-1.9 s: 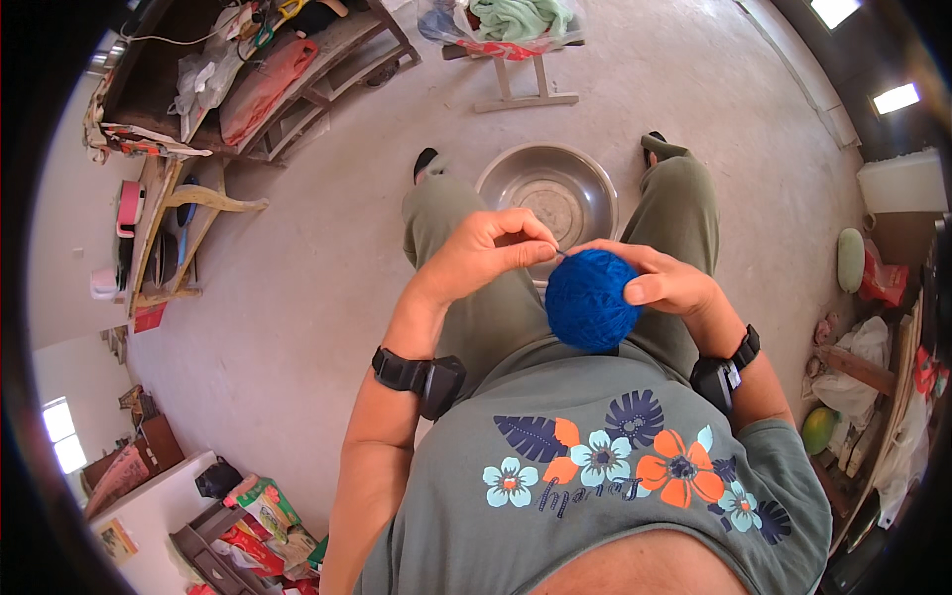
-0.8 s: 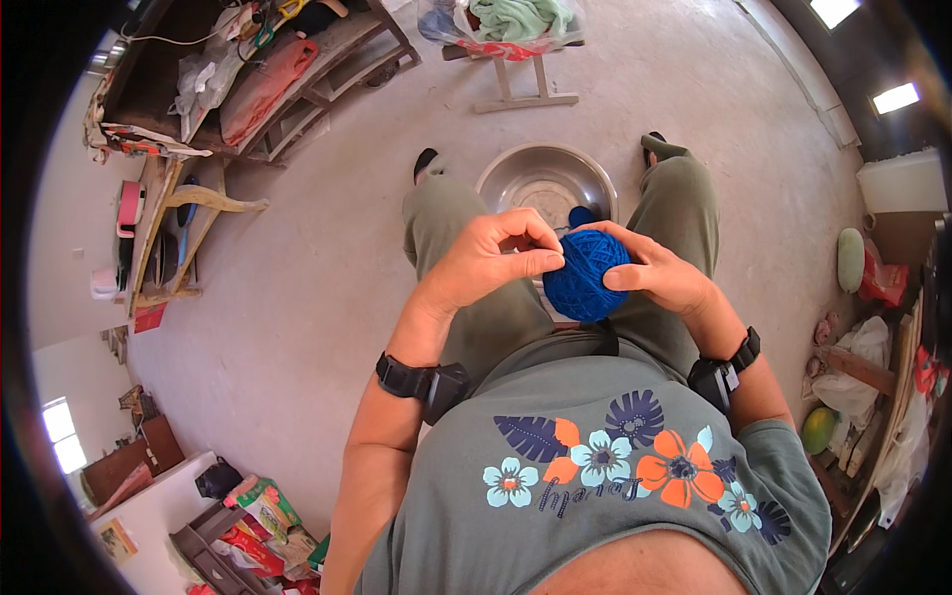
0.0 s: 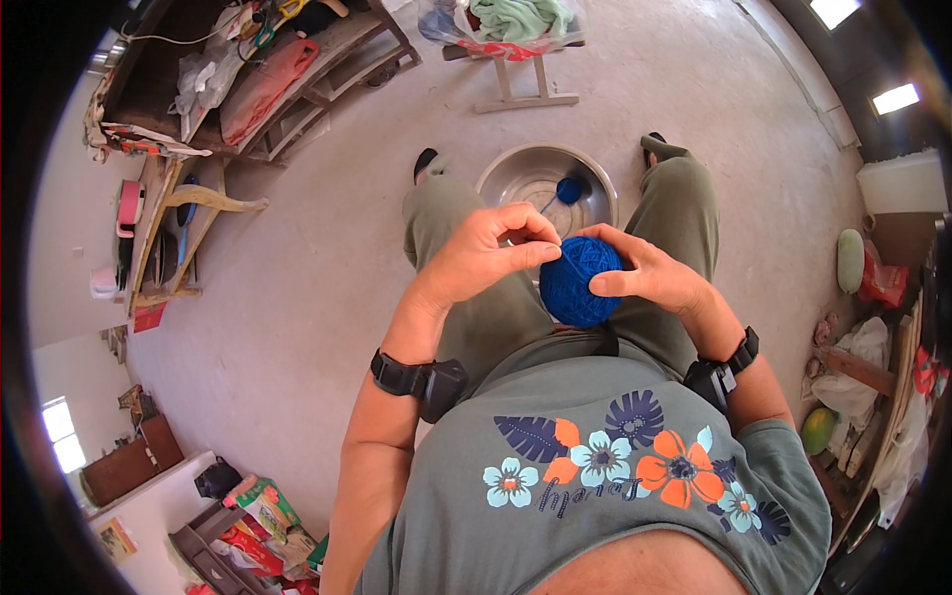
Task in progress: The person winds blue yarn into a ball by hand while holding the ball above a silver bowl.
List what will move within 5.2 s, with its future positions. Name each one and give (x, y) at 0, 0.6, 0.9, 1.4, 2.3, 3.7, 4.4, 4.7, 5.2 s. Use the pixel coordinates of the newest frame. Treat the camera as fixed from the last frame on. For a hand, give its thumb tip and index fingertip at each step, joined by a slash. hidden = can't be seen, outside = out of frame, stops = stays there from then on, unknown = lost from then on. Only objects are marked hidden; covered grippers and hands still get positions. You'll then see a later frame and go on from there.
large blue yarn ball: (582, 281) (593, 240) (594, 206) (586, 259) (594, 213) (599, 252) (592, 230) (584, 275) (601, 212)
left hand: (553, 255)/(550, 250) (546, 236)/(550, 234) (568, 279)/(570, 280) (560, 269)/(559, 266) (551, 246)/(557, 241) (542, 237)/(547, 236) (569, 291)/(571, 287) (554, 252)/(553, 248) (553, 249)/(558, 246)
right hand: (592, 282)/(573, 243) (633, 246)/(590, 198) (629, 206)/(599, 180) (587, 267)/(577, 222) (638, 203)/(588, 191) (636, 259)/(583, 218) (586, 243)/(605, 194) (594, 265)/(575, 233) (644, 213)/(593, 188)

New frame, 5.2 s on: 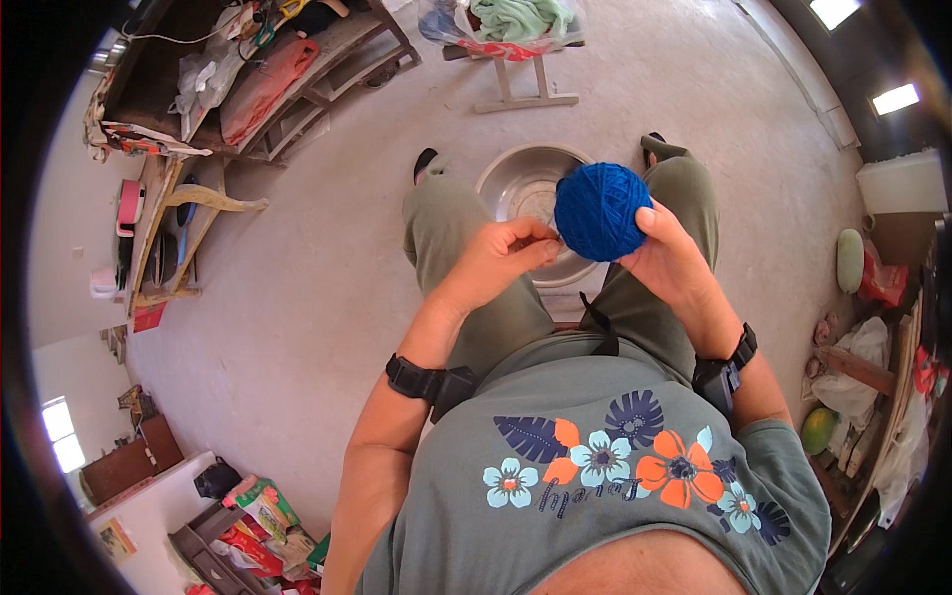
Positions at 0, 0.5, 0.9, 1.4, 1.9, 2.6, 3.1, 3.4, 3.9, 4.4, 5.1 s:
large blue yarn ball: (602, 211) (589, 204) (585, 264) (601, 218) (593, 199) (579, 260) (578, 262) (581, 284) (594, 212) (588, 226) (606, 203)
small blue yarn ball: (562, 195) (556, 200) (551, 205) (547, 223) (544, 239) (526, 219) (511, 204) (520, 205) (534, 205) (568, 190) hidden
left hand: (555, 248)/(559, 245) (574, 294)/(578, 291) (551, 257)/(549, 256) (551, 250)/(558, 247) (576, 283)/(578, 281) (551, 248)/(548, 245) (552, 253)/(548, 251) (536, 240)/(537, 237) (553, 249)/(560, 245) (562, 285)/(565, 282) (555, 244)/(560, 246)
right hand: (646, 212)/(595, 187) (601, 210)/(610, 179) (590, 264)/(581, 224) (638, 227)/(594, 190) (604, 208)/(609, 180) (589, 263)/(580, 226) (578, 279)/(578, 226) (597, 292)/(570, 246) (630, 219)/(592, 180) (584, 245)/(609, 185) (649, 224)/(604, 171)

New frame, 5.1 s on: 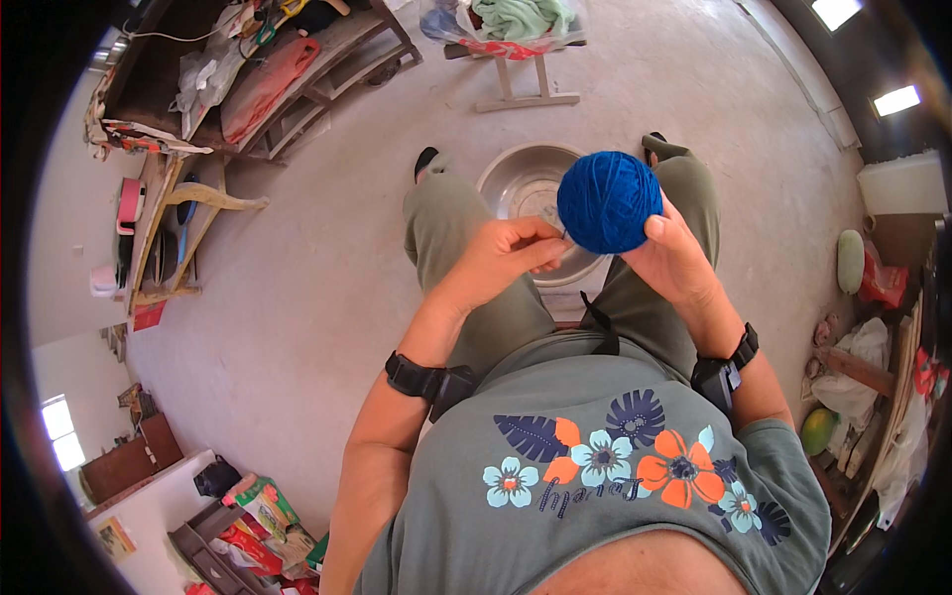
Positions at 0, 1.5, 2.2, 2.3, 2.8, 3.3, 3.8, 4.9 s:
large blue yarn ball: (608, 202) (603, 268) (589, 205) (586, 211) (582, 262) (584, 271) (601, 203) (606, 216)
small blue yarn ball: hidden (569, 210) hidden hidden hidden hidden (518, 189) (538, 181)
left hand: (557, 244)/(562, 245) (545, 223)/(545, 221) (573, 280)/(577, 277) (571, 289)/(575, 285) (558, 247)/(557, 245) (554, 242)/(553, 240) (559, 241)/(563, 240) (544, 229)/(548, 231)
right hand: (651, 224)/(606, 171) (647, 255)/(581, 229) (619, 199)/(598, 184) (601, 212)/(606, 187) (605, 233)/(580, 229) (595, 269)/(574, 234) (644, 210)/(594, 175) (656, 213)/(593, 187)

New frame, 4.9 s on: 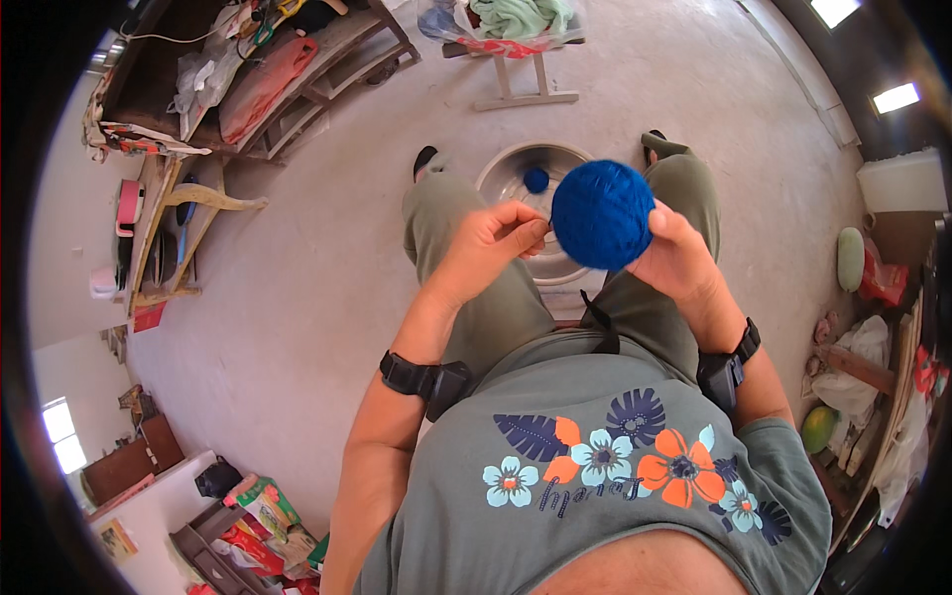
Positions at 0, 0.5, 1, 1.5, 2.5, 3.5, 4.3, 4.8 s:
large blue yarn ball: (604, 214) (591, 201) (576, 267) (583, 278) (599, 189) (613, 188) (580, 290) (603, 234)
small blue yarn ball: (535, 180) (533, 181) (533, 181) (533, 181) (533, 181) (533, 181) (528, 190) (555, 180)
left hand: (542, 228)/(546, 230) (572, 278)/(575, 275) (555, 245)/(555, 243) (553, 244)/(554, 242) (565, 257)/(565, 254) (561, 260)/(565, 254) (555, 261)/(555, 261) (546, 236)/(553, 224)
right hand: (655, 211)/(592, 185) (605, 204)/(604, 181) (600, 248)/(572, 228) (597, 270)/(568, 241) (625, 197)/(608, 167) (654, 191)/(609, 162) (597, 296)/(568, 252) (656, 231)/(588, 200)

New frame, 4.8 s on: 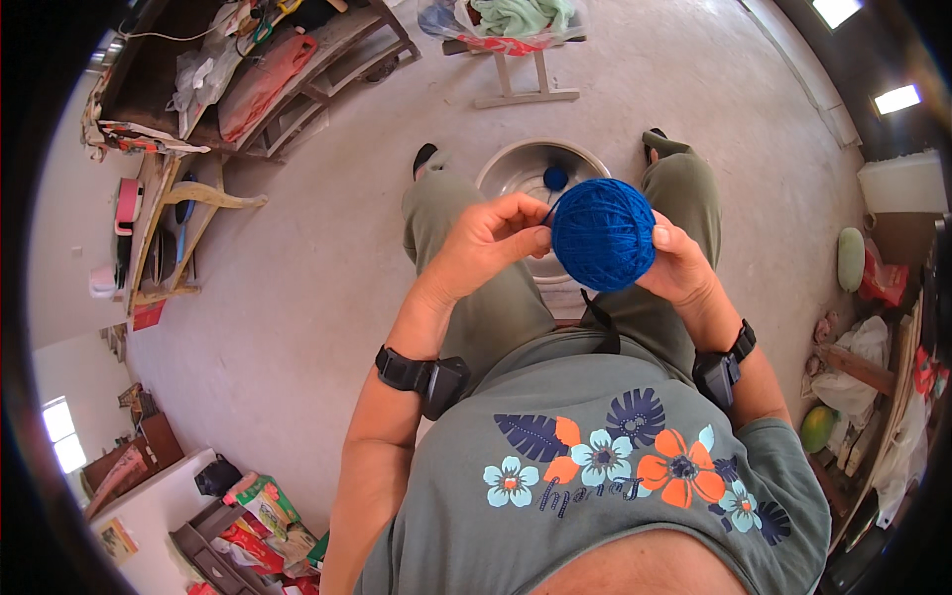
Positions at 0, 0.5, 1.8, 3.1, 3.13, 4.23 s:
large blue yarn ball: (604, 234) (589, 230) (598, 189) (597, 196) (594, 198) (584, 278)
small blue yarn ball: (555, 178) (560, 180) hidden hidden hidden (578, 202)
left hand: (546, 235)/(553, 222) (539, 233)/(544, 221) (578, 265)/(582, 264) (569, 282)/(575, 276) (569, 288)/(576, 282) (529, 208)/(526, 206)
right hand: (657, 230)/(588, 199) (632, 213)/(584, 185) (613, 187)/(607, 168) (620, 200)/(607, 171) (610, 205)/(608, 173) (607, 271)/(568, 240)

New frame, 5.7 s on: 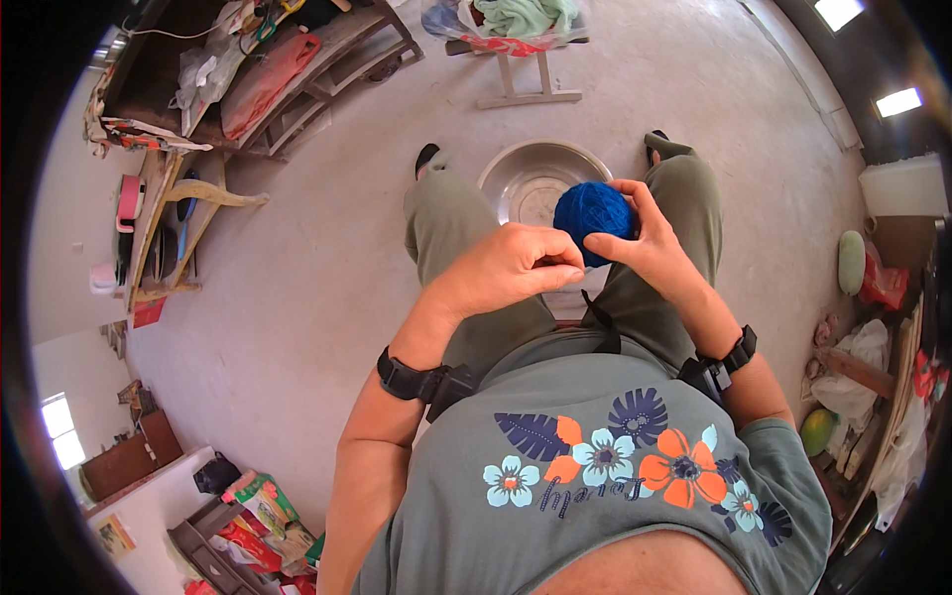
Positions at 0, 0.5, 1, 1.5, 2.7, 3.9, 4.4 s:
large blue yarn ball: (593, 223) (598, 263) (590, 228) (594, 248) (588, 250) (591, 246) (611, 272)
left hand: (568, 272)/(570, 266) (548, 236)/(554, 232) (539, 226)/(543, 218) (530, 211)/(533, 207) (563, 265)/(565, 261) (564, 271)/(567, 268) (546, 226)/(547, 222)
right hand: (589, 242)/(605, 189) (621, 274)/(586, 223) (635, 218)/(585, 194) (616, 247)/(581, 213) (586, 260)/(588, 213) (589, 259)/(595, 210) (652, 251)/(584, 234)

